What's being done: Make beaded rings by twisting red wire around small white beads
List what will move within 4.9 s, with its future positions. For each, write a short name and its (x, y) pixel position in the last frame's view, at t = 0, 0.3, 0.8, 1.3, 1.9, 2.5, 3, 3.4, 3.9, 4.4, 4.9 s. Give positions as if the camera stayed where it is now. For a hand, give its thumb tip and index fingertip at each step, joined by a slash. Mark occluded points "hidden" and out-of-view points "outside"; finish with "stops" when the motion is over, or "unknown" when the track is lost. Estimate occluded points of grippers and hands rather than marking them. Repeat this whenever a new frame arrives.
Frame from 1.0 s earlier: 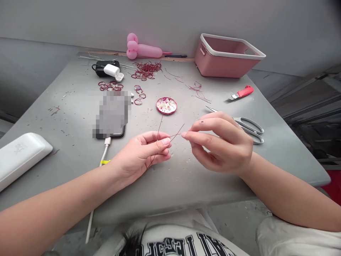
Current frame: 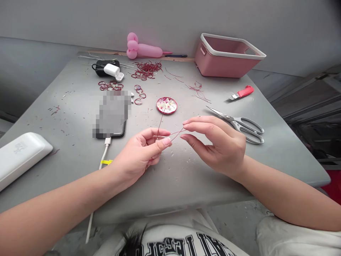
red wire with white bead: (170, 139) (170, 140) (169, 140) (173, 146) (174, 146) (172, 142) (178, 152) (172, 143) (174, 143) (176, 147) (172, 141)
left hand: (173, 138)/(170, 135) (173, 139)/(170, 137) (173, 138)/(167, 140) (176, 143)/(173, 148) (178, 146)/(173, 147) (175, 140)/(170, 144) (176, 155)/(176, 156) (176, 140)/(170, 144) (175, 144)/(169, 144) (177, 147)/(172, 147) (174, 139)/(167, 142)
right hand: (184, 135)/(185, 133) (185, 134)/(184, 135) (180, 146)/(175, 149) (185, 142)/(183, 151) (181, 145)/(181, 151) (189, 141)/(178, 145) (182, 153)/(182, 158) (186, 142)/(182, 143) (185, 140)/(181, 147) (182, 146)/(186, 156) (183, 141)/(183, 144)

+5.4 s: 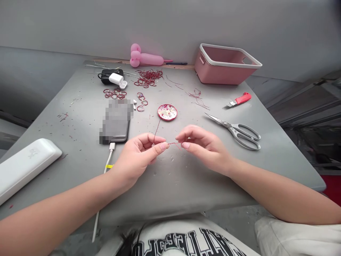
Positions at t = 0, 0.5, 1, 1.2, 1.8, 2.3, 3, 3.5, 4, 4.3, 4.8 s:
red wire with white bead: (169, 144) (172, 150) (169, 140) (175, 143) (183, 150) (177, 148) (174, 151) (174, 153) (177, 155) (177, 153) (180, 166)
left hand: (172, 144)/(166, 146) (174, 150)/(169, 152) (169, 143)/(166, 137) (176, 149)/(173, 145) (186, 156)/(181, 152) (180, 153)/(177, 148) (175, 155)/(173, 150) (175, 157)/(174, 154) (177, 158)/(176, 157) (176, 155)/(173, 154) (182, 170)/(175, 167)
right hand: (182, 147)/(178, 145) (177, 148)/(182, 156) (180, 137)/(179, 135) (182, 142)/(179, 136) (182, 147)/(181, 148) (177, 143)/(176, 145) (177, 154)/(174, 150) (176, 159)/(176, 155) (180, 154)/(183, 159) (179, 150)/(178, 155) (182, 162)/(182, 167)

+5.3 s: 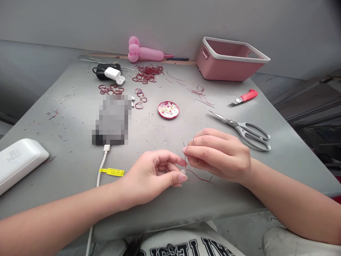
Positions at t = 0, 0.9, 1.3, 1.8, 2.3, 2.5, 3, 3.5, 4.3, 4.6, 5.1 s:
red wire with white bead: (185, 169) (182, 163) (179, 159) (179, 162) (184, 166) (182, 165) (183, 168) (183, 166) (184, 171) (186, 178) (182, 165)
left hand: (187, 178)/(184, 170) (181, 165)/(181, 161) (179, 163)/(180, 158) (178, 165)/(174, 165) (181, 171)/(181, 171) (180, 168)/(179, 168) (185, 173)/(179, 171) (184, 172)/(183, 167) (185, 172)/(178, 172) (186, 182)/(179, 179) (177, 171)/(177, 176)
right hand: (188, 156)/(187, 165) (190, 164)/(190, 178) (190, 162)/(187, 172) (182, 169)/(180, 166) (187, 161)/(186, 169) (184, 163)/(182, 165) (184, 161)/(182, 166) (188, 155)/(186, 161) (181, 166)/(183, 168) (189, 165)/(187, 173) (186, 159)/(185, 164)

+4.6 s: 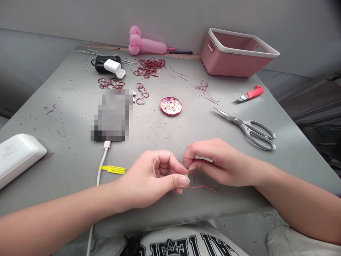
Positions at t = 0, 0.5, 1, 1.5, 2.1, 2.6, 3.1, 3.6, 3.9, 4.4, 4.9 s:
red wire with white bead: (190, 177) (186, 164) (187, 165) (187, 161) (185, 160) (183, 160) (184, 162) (187, 164) (188, 166) (186, 160) (185, 165)
left hand: (190, 181)/(183, 178) (181, 170)/(181, 175) (180, 166)/(188, 164) (184, 166)/(186, 162) (184, 163)/(184, 159) (182, 163)/(181, 160) (183, 165)/(183, 164) (186, 168)/(185, 166) (188, 171)/(184, 169) (186, 166)/(182, 162) (189, 176)/(182, 173)
right hand: (193, 164)/(191, 172) (191, 158)/(189, 163) (193, 166)/(194, 179) (193, 165)/(200, 176) (193, 163)/(198, 179) (186, 161)/(188, 165) (188, 162)/(186, 165) (187, 164)/(188, 166) (191, 155)/(192, 164) (197, 152)/(193, 156) (184, 162)/(183, 170)

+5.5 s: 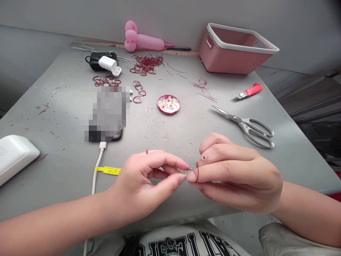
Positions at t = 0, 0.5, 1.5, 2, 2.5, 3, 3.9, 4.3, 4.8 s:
red wire with white bead: (191, 169) (181, 161) (178, 157) (179, 158) (181, 161) (181, 159) (183, 169) (183, 163) (186, 167)
left hand: (182, 176)/(189, 173) (182, 165)/(182, 162) (180, 158)/(177, 156) (178, 159)/(177, 156) (178, 164)/(179, 161) (178, 164)/(176, 162) (183, 176)/(178, 175) (179, 168)/(181, 162) (182, 174)/(185, 175)
right hand: (197, 176)/(191, 183) (190, 170)/(192, 182) (193, 151)/(183, 163) (185, 162)/(182, 167) (182, 165)/(182, 163) (184, 159)/(183, 162) (186, 158)/(185, 167) (198, 153)/(194, 160) (189, 166)/(190, 176)

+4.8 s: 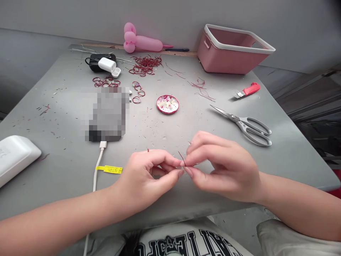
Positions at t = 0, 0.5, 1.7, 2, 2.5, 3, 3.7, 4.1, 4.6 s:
red wire with white bead: (184, 164) (180, 159) (178, 157) (181, 156) (180, 161) (184, 167) (184, 165) (177, 153) (177, 155)
left hand: (180, 171)/(183, 172) (179, 163)/(179, 160) (177, 162)/(175, 159) (178, 159)/(176, 158) (182, 164)/(175, 164) (188, 175)/(178, 170) (174, 168)/(182, 171) (171, 159)/(174, 156) (177, 159)/(176, 156)
right hand: (187, 163)/(187, 172) (192, 167)/(200, 187) (185, 159)/(179, 164) (181, 157)/(176, 159) (180, 165)/(181, 165) (190, 159)/(192, 167) (184, 157)/(189, 163) (188, 162)/(185, 170) (185, 167)/(187, 179)

